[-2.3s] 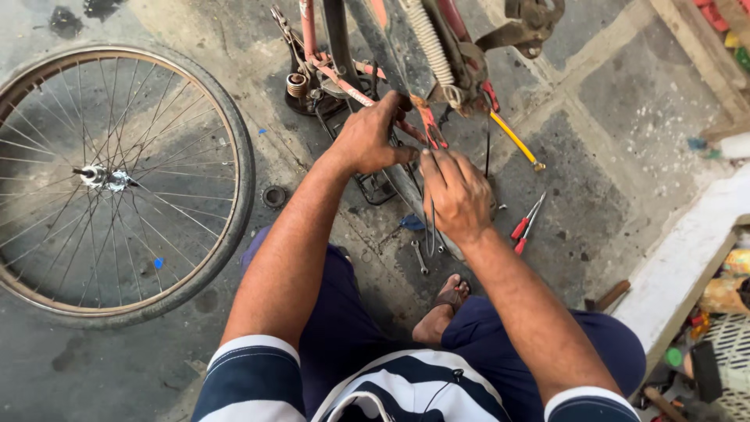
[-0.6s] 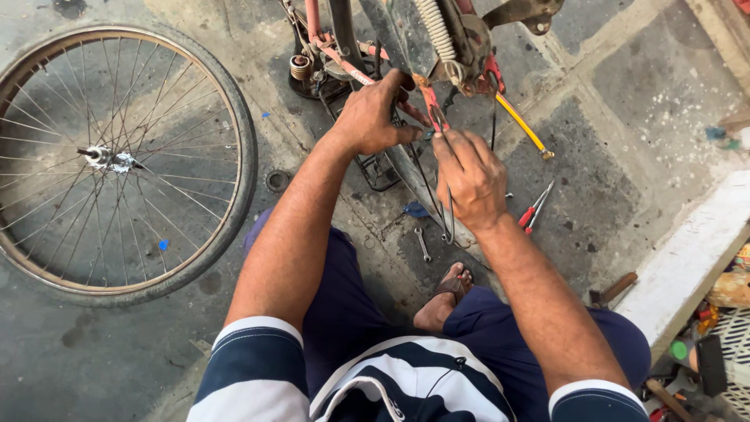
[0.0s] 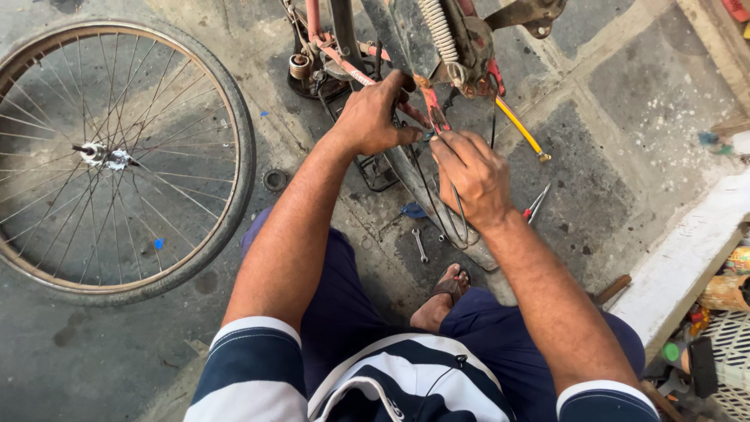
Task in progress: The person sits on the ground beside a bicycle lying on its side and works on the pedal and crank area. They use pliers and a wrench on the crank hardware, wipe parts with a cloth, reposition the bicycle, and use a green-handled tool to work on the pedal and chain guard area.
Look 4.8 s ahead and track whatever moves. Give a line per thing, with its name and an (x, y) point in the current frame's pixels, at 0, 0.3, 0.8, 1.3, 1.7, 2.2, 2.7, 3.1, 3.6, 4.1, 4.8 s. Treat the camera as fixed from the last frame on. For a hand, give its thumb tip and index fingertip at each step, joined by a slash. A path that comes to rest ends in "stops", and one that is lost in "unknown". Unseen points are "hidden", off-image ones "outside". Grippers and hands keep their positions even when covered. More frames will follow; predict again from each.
bent metal wire tool: (457, 196) (469, 181) (474, 169) (475, 162) (480, 159) (483, 157) (483, 160) (468, 170) (465, 158) (587, 218) (689, 248)
left hand: (417, 137)/(407, 85) (424, 131)/(414, 78) (428, 127)/(420, 82) (433, 124)/(426, 80) (437, 122)/(429, 80) (444, 118)/(437, 73) (447, 119)/(438, 75) (442, 119)/(433, 75) (451, 118)/(440, 70) (492, 81)/(461, 30) (530, 107)/(516, 92)
right hand: (439, 153)/(435, 138) (451, 141)/(448, 128) (456, 136)/(452, 123) (459, 131)/(457, 119) (463, 129)/(462, 118) (468, 125)/(467, 114) (470, 124)/(470, 114) (461, 127)/(461, 117) (464, 123)/(466, 111) (567, 183)/(570, 172) (683, 211)/(682, 200)

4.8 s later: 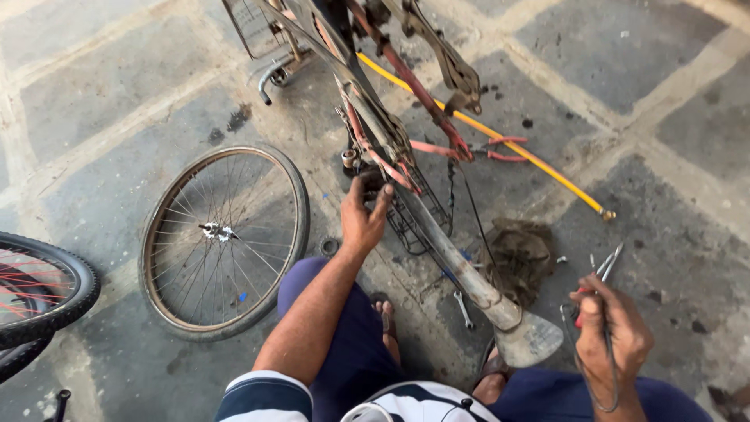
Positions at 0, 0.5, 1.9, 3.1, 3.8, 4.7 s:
bent metal wire tool: (607, 346) (605, 330) hidden hidden hidden hidden
dirty brown cloth rag: (518, 258) (518, 258) (522, 188) (666, 88) (536, 54) outside
left hand: (388, 187)/(378, 175) (381, 183)/(373, 172) (445, 122)/(434, 128) outside/(356, 31) outside outside
right hand: (588, 294)/(591, 279) (594, 291)/(601, 281) (538, 160)/(543, 162) outside outside outside

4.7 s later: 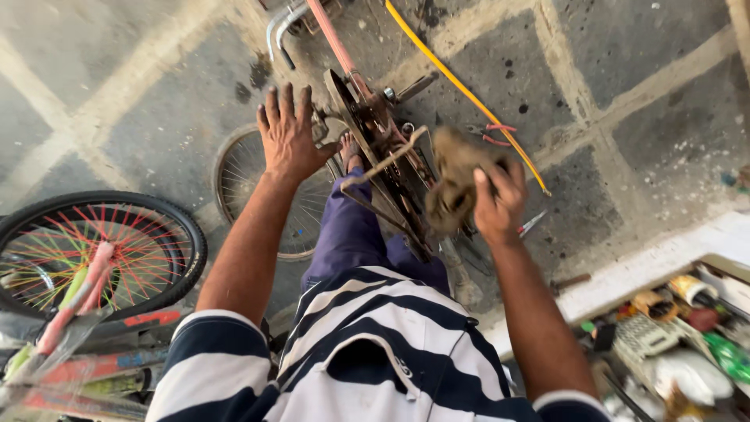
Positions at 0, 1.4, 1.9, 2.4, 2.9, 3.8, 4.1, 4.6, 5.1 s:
dirty brown cloth rag: (457, 178) (397, 101) (384, 91) (381, 87) (454, 88) (581, 267) (576, 244) (437, 152) (436, 133)
black bicycle pedal on crank arm: (314, 127) (329, 127) (323, 135) (315, 119) (307, 88) hidden hidden (306, 133) (317, 136)
left hand: (339, 145)/(306, 90) (362, 144)/(344, 94) (353, 141)/(340, 100) (343, 123)/(330, 85) (331, 85)/(313, 50) (198, 204)/(273, 116) (164, 165)/(240, 96) (325, 155)/(306, 95) (334, 153)/(322, 94)
right hand: (475, 174)/(478, 163) (397, 91)/(394, 82) (380, 82)/(391, 77) (381, 79)/(385, 64) (487, 94)/(494, 72) (615, 282)/(620, 255) (610, 263)/(616, 238) (446, 153)/(450, 134) (379, 107)/(373, 78)

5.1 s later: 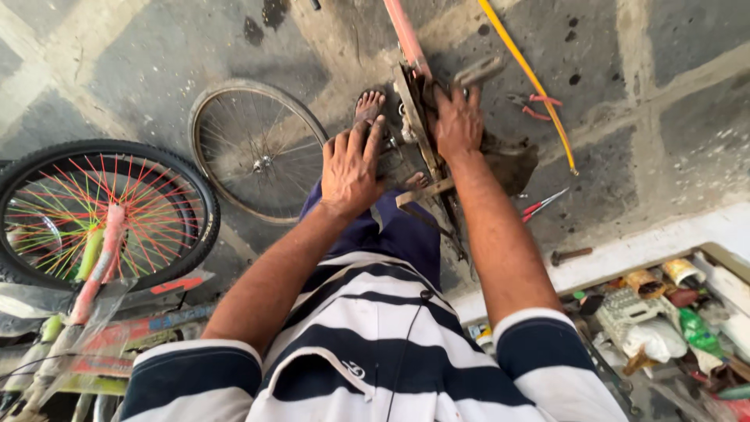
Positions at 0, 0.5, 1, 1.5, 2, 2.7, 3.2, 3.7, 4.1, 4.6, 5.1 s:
dirty brown cloth rag: (502, 158) (500, 150) (504, 151) (506, 148) (473, 78) (449, 90) (464, 103) (429, 119) (447, 110) (464, 123) (461, 136)
black bicycle pedal on crank arm: (366, 158) (360, 135) (366, 131) (371, 132) (370, 137) (366, 133) (365, 130) (351, 141) (352, 140) (348, 130) (342, 130)
left hand: (383, 178)/(379, 113) (376, 158)/(372, 94) (382, 154)/(380, 87) (385, 155)/(385, 93) (385, 156)/(384, 95) (385, 156)/(382, 93) (382, 152)/(380, 92) (362, 160)/(358, 100) (362, 152)/(356, 101) (358, 141)/(353, 89) (354, 140)/(349, 84)
right hand: (436, 114)/(433, 78) (430, 110)/(438, 80) (437, 110)/(445, 74) (447, 102)/(452, 81) (497, 94)/(482, 72) (434, 96)/(441, 78) (479, 80)/(488, 84) (443, 130)/(438, 120) (409, 120)/(401, 102) (416, 121)/(417, 111) (422, 154)/(415, 143)

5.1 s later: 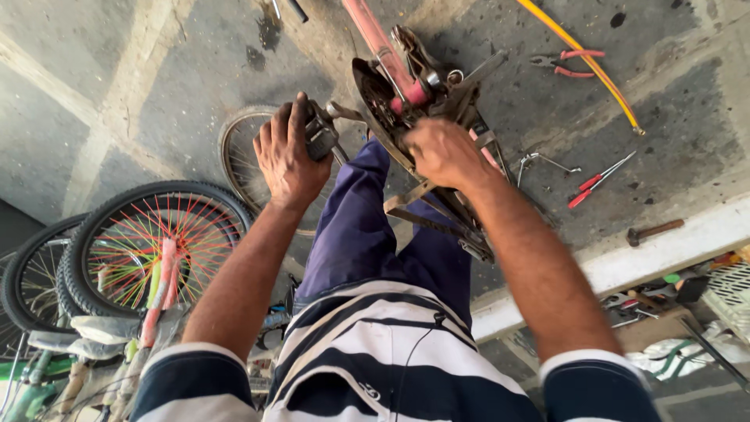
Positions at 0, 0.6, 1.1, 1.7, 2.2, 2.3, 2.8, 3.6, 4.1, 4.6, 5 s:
dirty brown cloth rag: (455, 113) (453, 114) (449, 102) (446, 88) (402, 90) (446, 79) (442, 102) (458, 95) (461, 89) (449, 85) (440, 89)
black bicycle pedal on crank arm: (312, 132) (304, 137) (339, 178) (340, 173) (337, 164) (338, 163) (324, 153) (328, 150) (362, 191) (383, 211) (382, 218)
left hand: (328, 141)/(301, 82) (322, 147)/(297, 89) (355, 192)/(336, 141) (357, 181)/(335, 135) (352, 173)/(330, 127) (354, 172)/(330, 126) (340, 169)/(317, 116) (339, 159)/(318, 107) (374, 209)/(357, 151) (394, 226)/(384, 171) (390, 237)/(381, 183)
right hand: (414, 141)/(405, 131) (414, 146)/(404, 135) (398, 125)/(387, 110) (384, 101)/(380, 82) (403, 101)/(392, 86) (392, 95)/(381, 78) (427, 140)/(410, 140) (400, 113)/(382, 93) (410, 89)/(397, 72) (397, 111)/(382, 97) (387, 105)/(374, 85)

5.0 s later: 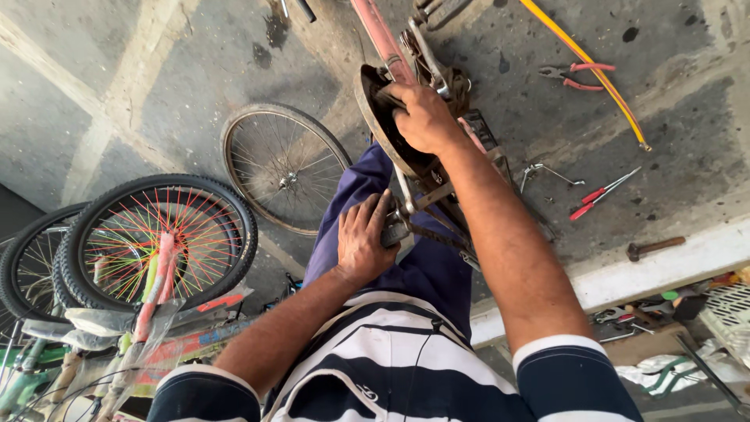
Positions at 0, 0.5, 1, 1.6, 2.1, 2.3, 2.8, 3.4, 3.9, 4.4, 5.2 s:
dirty brown cloth rag: (452, 96) (411, 99) (463, 95) (461, 89) (459, 92) (460, 93) (461, 86) (463, 89) (412, 100) (459, 76) (466, 79)
black bicycle pedal on crank arm: (387, 224) (392, 225) (383, 216) (346, 178) (345, 175) (345, 176) (350, 181) (344, 169) (349, 179) (364, 186) (406, 217)
left hand: (394, 243)/(388, 189) (400, 240)/(393, 188) (394, 233)/(385, 179) (356, 187)/(339, 135) (358, 189)/(340, 140) (356, 186)/(337, 138) (361, 191)/(342, 144) (356, 178)/(335, 132) (362, 185)/(342, 141) (376, 197)/(356, 149) (412, 238)/(410, 182)
right hand: (398, 110)/(385, 89) (414, 116)/(399, 105) (435, 133)/(419, 129) (413, 114)/(398, 101) (420, 123)/(386, 99) (424, 131)/(388, 113) (420, 110)/(397, 103) (420, 127)/(401, 118) (412, 109)/(400, 102) (411, 99)/(409, 101) (398, 83)/(394, 71)

